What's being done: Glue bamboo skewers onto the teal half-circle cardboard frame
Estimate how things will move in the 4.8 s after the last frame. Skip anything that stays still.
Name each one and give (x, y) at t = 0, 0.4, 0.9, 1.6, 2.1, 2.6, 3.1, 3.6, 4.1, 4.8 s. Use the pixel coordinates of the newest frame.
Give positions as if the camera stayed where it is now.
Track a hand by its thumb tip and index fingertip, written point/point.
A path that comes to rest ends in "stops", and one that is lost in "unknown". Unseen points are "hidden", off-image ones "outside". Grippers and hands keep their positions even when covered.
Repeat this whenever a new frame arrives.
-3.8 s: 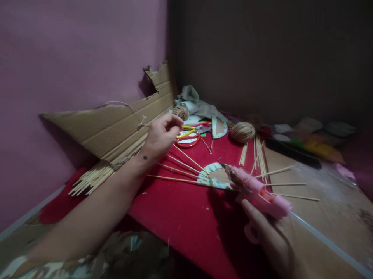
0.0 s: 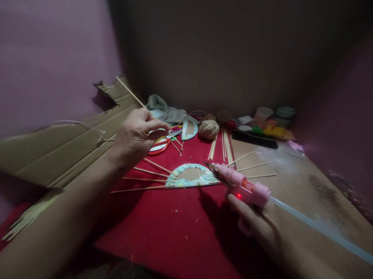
pink hot glue gun: (242, 186) (242, 185) (232, 186) (210, 178) (202, 179) (199, 179) (195, 180) stops
bamboo skewer: (149, 112) (183, 147) (170, 161) (170, 165) stops
left hand: (168, 134)/(170, 134) (184, 145)/(181, 150) (170, 160)/(169, 163) (170, 166)/(169, 168) (168, 166)/(166, 168) (167, 165)/(166, 166) (166, 166)/(164, 167) stops
right hand: (228, 196)/(219, 170) (228, 192)/(221, 168) (218, 196)/(221, 204) (198, 187)/(208, 205) (192, 187)/(196, 199) (190, 187)/(185, 185) (185, 188)/(178, 178) (188, 189)/(180, 186) (183, 182)/(175, 177) (184, 188)/(178, 175)

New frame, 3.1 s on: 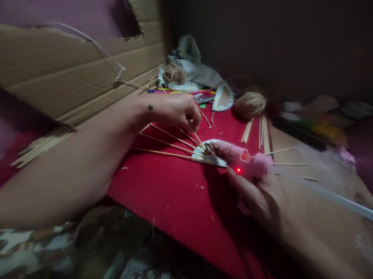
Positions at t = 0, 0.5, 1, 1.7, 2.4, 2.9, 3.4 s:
right hand: (226, 166)/(214, 152) (229, 168)/(216, 161) (227, 159)/(213, 150) (227, 166)/(216, 148) stops

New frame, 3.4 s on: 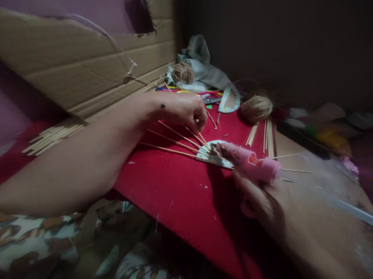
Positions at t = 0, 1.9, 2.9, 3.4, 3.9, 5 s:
pink hot glue gun: (249, 162) (251, 164) (258, 167) (261, 168) (275, 168) (269, 167)
bamboo skewer: (202, 136) (205, 131) (204, 133) (207, 137) (207, 139) (201, 123)
left hand: (195, 130)/(195, 133) (200, 125)/(198, 129) (198, 126)/(198, 129) (200, 132)/(200, 135) (200, 133)/(200, 137) (204, 103)/(207, 107)

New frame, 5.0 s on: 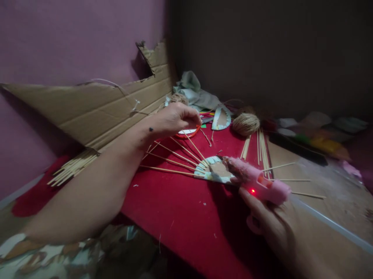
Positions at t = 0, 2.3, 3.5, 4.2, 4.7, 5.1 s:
bamboo skewer: (195, 146) (195, 146) hidden (199, 158) (197, 153) (197, 155)
left hand: (197, 127)/(200, 129) (197, 95)/(194, 98) (204, 158)/(198, 159) (201, 159)/(197, 159) (196, 151)/(197, 150) (196, 152)/(194, 158)

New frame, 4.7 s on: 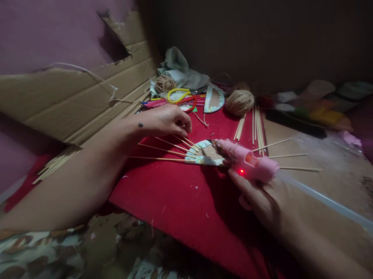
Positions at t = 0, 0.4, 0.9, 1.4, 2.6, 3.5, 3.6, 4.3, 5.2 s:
bamboo skewer: (186, 139) (187, 140) (160, 121) (168, 122) (170, 122) (165, 124) (164, 123) (166, 123) (168, 128)
left hand: (186, 137)/(187, 135) (186, 138)/(184, 144) (192, 146)/(190, 148) (195, 146)/(193, 147) (194, 147)/(197, 152) (196, 156)/(193, 160) (196, 157)/(194, 160) (196, 154)/(196, 158) (200, 153)/(200, 161)

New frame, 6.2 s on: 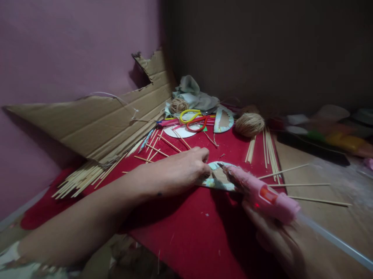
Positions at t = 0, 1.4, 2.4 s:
bamboo skewer: (188, 146) (182, 145) (185, 155)
left hand: (208, 178)/(204, 184) (202, 176)/(209, 182) (157, 66)/(150, 88)
right hand: (235, 181)/(223, 170) (237, 196)/(227, 170) unknown

